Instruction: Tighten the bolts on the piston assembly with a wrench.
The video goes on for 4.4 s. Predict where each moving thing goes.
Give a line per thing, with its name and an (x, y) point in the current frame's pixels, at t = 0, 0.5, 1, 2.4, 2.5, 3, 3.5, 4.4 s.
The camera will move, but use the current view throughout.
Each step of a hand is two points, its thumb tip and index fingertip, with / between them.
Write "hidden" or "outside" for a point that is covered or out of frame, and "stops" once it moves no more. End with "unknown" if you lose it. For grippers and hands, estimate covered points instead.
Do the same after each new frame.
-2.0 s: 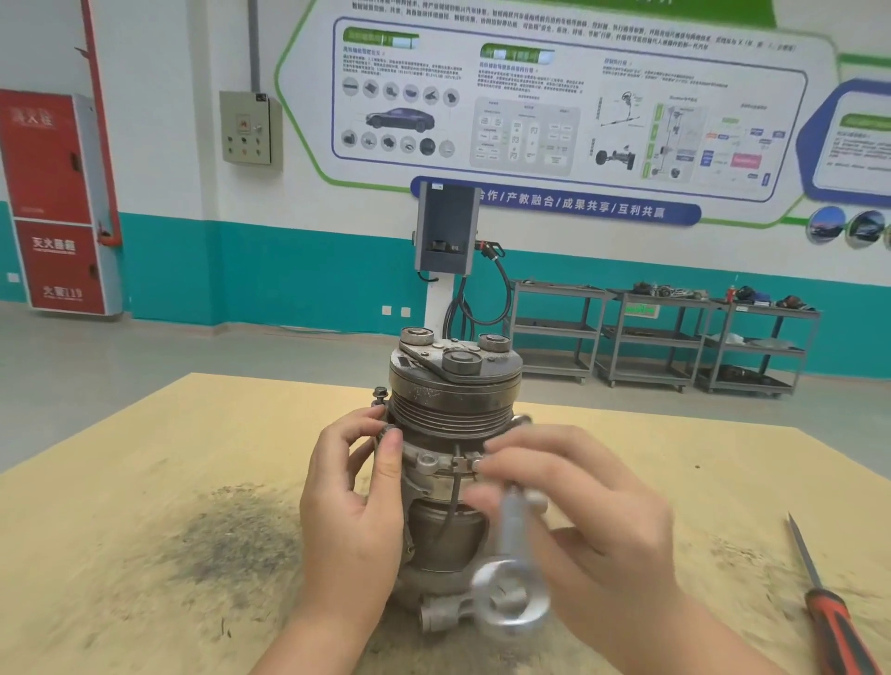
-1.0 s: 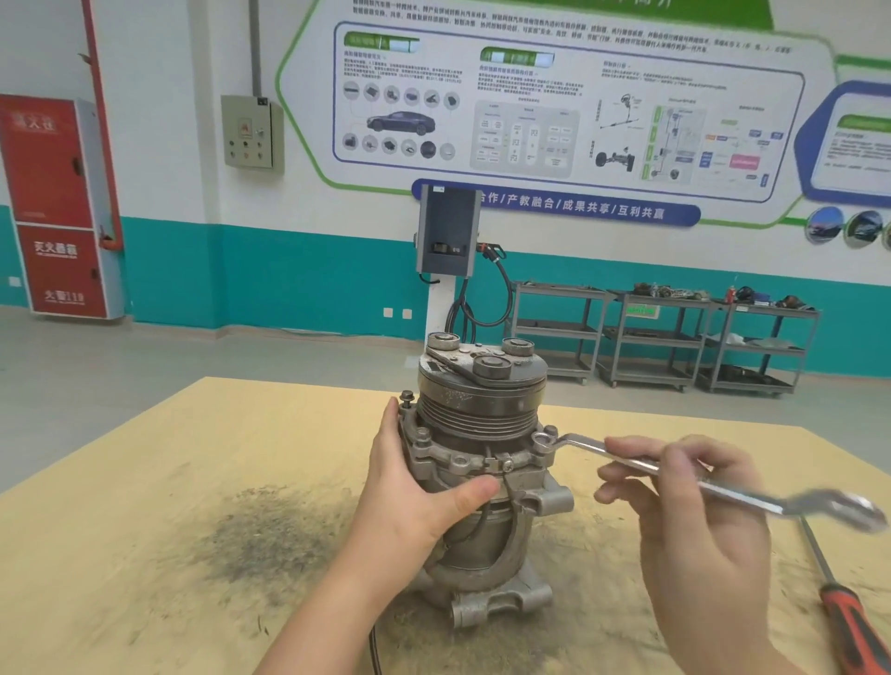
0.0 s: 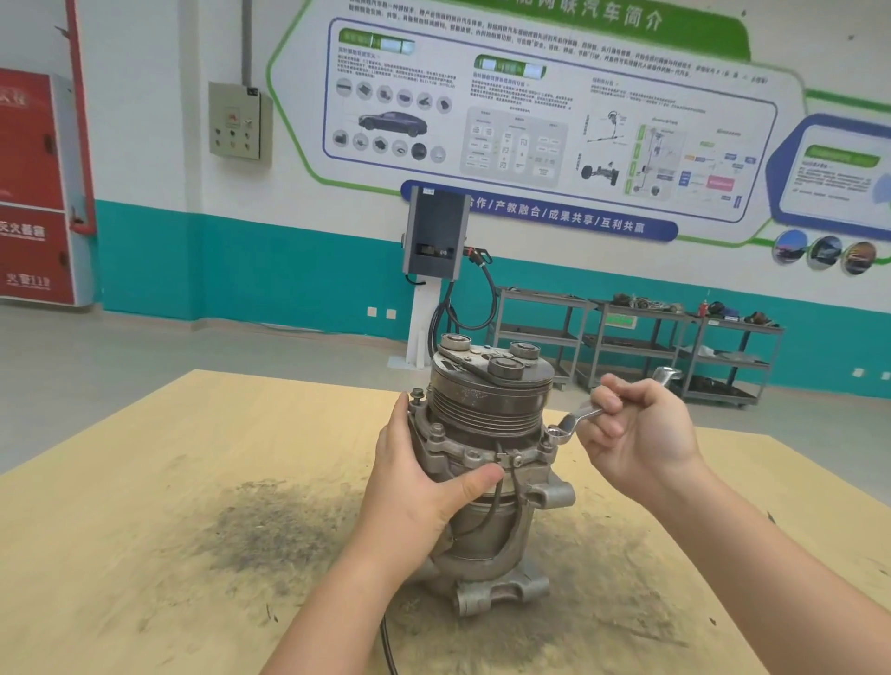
silver offset ring wrench: (615, 399) (619, 412) (678, 447) (552, 462) (685, 382) (619, 408) (646, 505) (542, 530)
metal compressor (piston assembly) with pulley: (480, 476) (481, 478) (479, 477) (471, 475) (476, 478) (479, 478) (477, 478) (502, 473)
left hand: (507, 473)/(411, 380) (413, 395)/(408, 390) (413, 403)/(416, 384) (408, 402)/(413, 396) (403, 403)/(412, 396) (415, 403)/(405, 392) (417, 404)/(409, 397) (537, 485)/(434, 383)
right hand: (607, 394)/(615, 390) (615, 403)/(622, 400) (668, 421)/(656, 426) (531, 433)/(529, 433) (633, 366)/(616, 363) (619, 390)/(626, 389) (616, 473)/(584, 473) (520, 518)/(523, 503)

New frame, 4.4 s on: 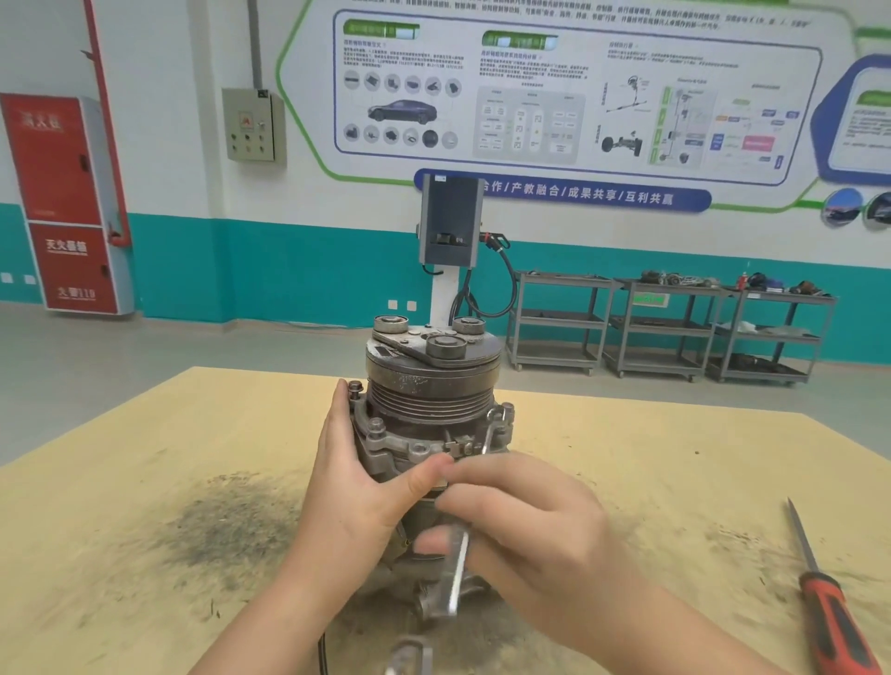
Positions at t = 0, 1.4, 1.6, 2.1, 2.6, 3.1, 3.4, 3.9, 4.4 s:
silver offset ring wrench: (464, 522) (645, 384) (608, 390) (576, 501) (639, 385) (577, 384) (632, 466) (611, 390) (556, 375)
left hand: (459, 471)/(364, 364) (351, 382)/(359, 382) (358, 384)/(361, 383) (336, 388)/(358, 361) (452, 467)/(348, 355) (461, 452)/(356, 359) (452, 459)/(357, 361) (443, 458)/(348, 358) (438, 454)/(349, 356)
right hand: (435, 509)/(448, 492) (637, 356)/(597, 374) (604, 369)/(587, 374) (529, 456)/(497, 449) (612, 372)/(624, 345) (582, 344)/(560, 360) (597, 425)/(589, 435) (612, 324)/(583, 335) (555, 338)/(536, 347)

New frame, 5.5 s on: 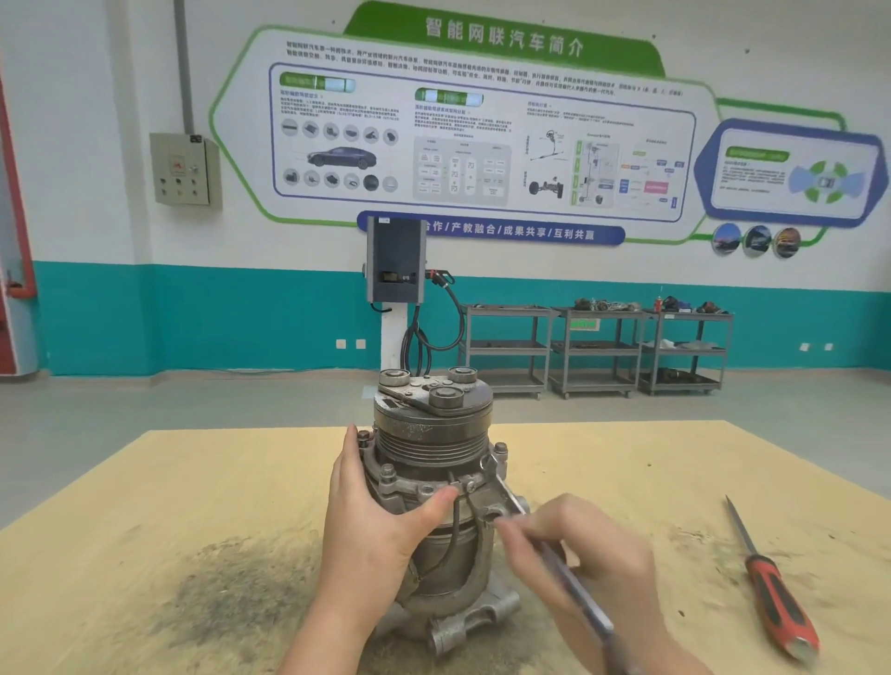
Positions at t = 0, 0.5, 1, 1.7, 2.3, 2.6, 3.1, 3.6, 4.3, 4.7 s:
silver offset ring wrench: (550, 557) (635, 452) (606, 437) (601, 499) (627, 440) (605, 444) (584, 437) (615, 473) (606, 447) (611, 470)
right hand: (495, 525)/(511, 549) (637, 429)/(602, 440) (596, 421)/(558, 435) (577, 472)/(549, 475) (587, 411)/(561, 432) (596, 422)/(569, 437) (591, 413)/(556, 431) (602, 447)/(565, 462) (596, 424)/(561, 443) (574, 437)/(544, 460)

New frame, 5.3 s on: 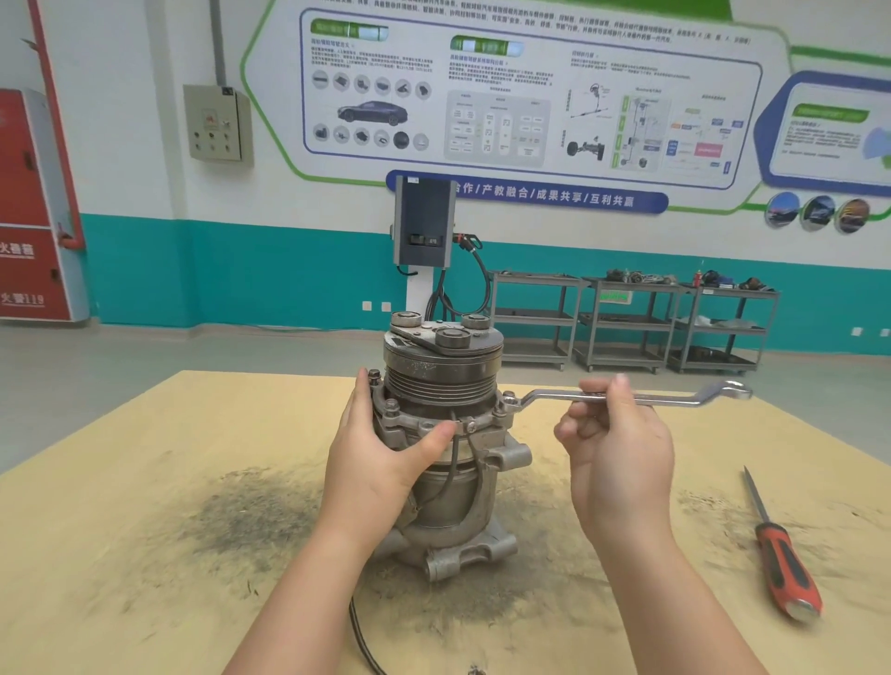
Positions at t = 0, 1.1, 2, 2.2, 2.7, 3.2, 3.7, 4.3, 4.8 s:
right hand: (618, 376)/(578, 386) (618, 376)/(583, 388) (572, 379)/(539, 400) (605, 382)/(589, 394) (597, 376)/(559, 392) (624, 362)/(577, 384) (603, 377)/(566, 394) (605, 370)/(564, 387) (620, 372)/(582, 392)

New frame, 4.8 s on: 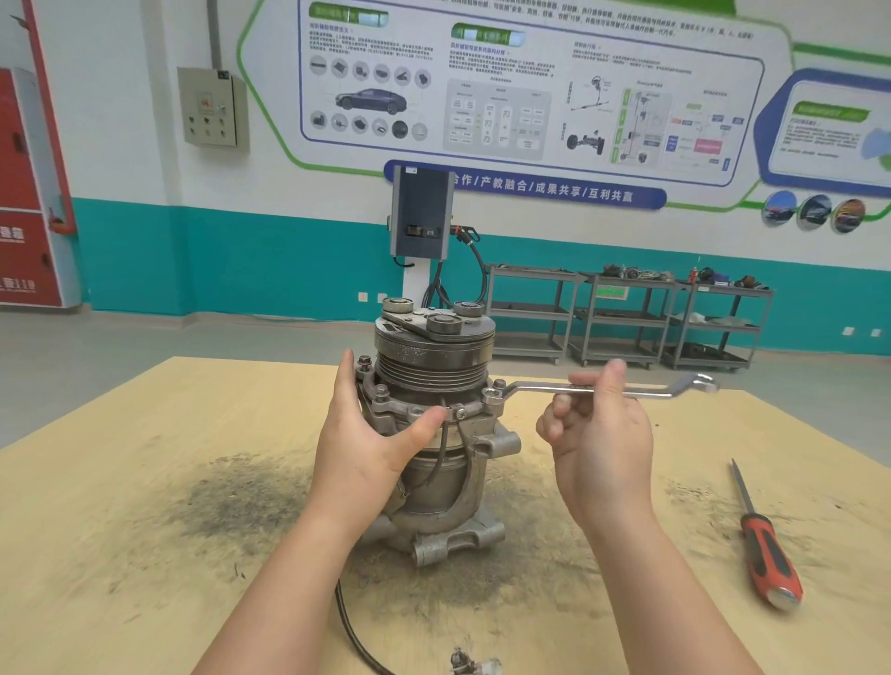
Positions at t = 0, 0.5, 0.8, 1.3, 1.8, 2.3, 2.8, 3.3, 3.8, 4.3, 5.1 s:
silver offset ring wrench: (601, 390) (495, 445) (632, 385) (598, 400) (710, 373) (630, 378) (561, 432) (647, 379) (612, 408) (655, 340) (576, 368)
metal compressor (piston assembly) with pulley: (433, 431) (433, 431) (435, 431) (433, 432) (443, 431) (452, 441) (446, 445) (444, 447) (445, 448) (445, 445) (441, 439)
left hand: (448, 413)/(352, 340) (453, 415)/(353, 337) (449, 414)/(350, 338) (448, 415)/(348, 337) (561, 430)/(438, 387) (440, 411)/(371, 332) (381, 374)/(388, 376) (373, 376)/(385, 369) (374, 376)/(381, 374) (370, 367)/(383, 367) (393, 345)/(406, 348)
right hand: (611, 362)/(572, 381) (444, 425)/(465, 416) (615, 348)/(563, 376) (558, 365)/(525, 388) (676, 339)/(647, 337) (621, 353)/(597, 372) (526, 381)/(522, 402) (659, 342)/(603, 372) (569, 367)/(541, 393) (638, 314)/(601, 329) (572, 355)/(561, 358)

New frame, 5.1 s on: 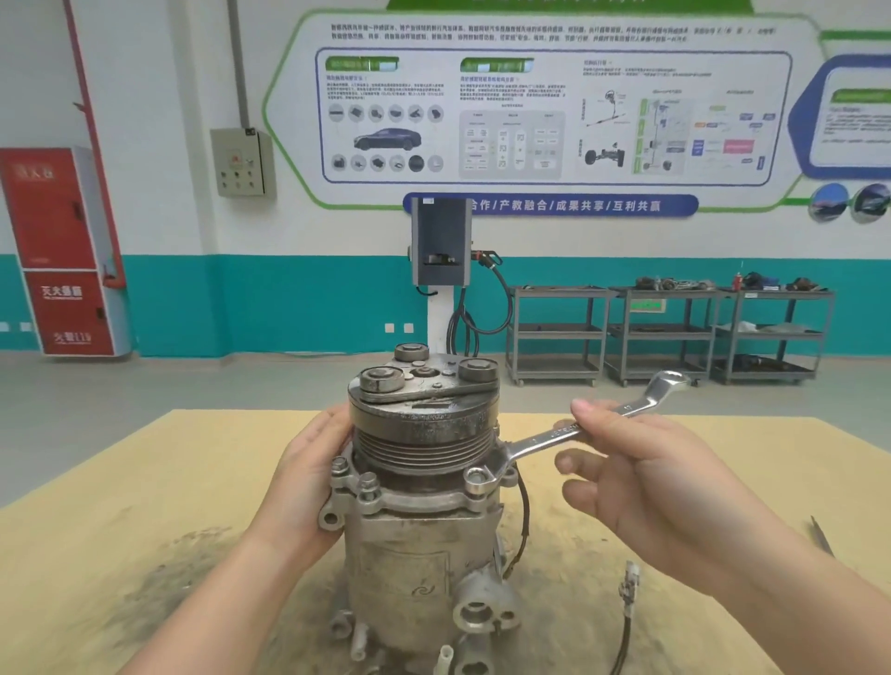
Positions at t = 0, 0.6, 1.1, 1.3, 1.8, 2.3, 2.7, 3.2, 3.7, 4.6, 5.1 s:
silver offset ring wrench: (578, 429) (504, 568) (616, 430) (596, 433) (650, 523) (665, 441) (597, 437) (621, 489) (411, 618) (604, 446) (554, 422)
left hand: (359, 402)/(383, 401) (359, 414)/(376, 413) (358, 407)/(359, 424) (352, 406)/(360, 424) (354, 414)/(365, 421) (351, 412)/(372, 421) (353, 413)/(376, 417) (358, 406)/(377, 417) (363, 404)/(375, 424) (357, 400)/(380, 420) (356, 402)/(370, 413)
right hand: (570, 414)/(560, 414) (451, 613)/(453, 571) (620, 413)/(623, 395) (599, 415)/(602, 409) (621, 485)/(590, 479) (646, 403)/(626, 407) (603, 422)/(602, 414) (592, 447)/(590, 489) (360, 549)/(412, 583) (601, 437)/(596, 440) (559, 410)/(552, 419)

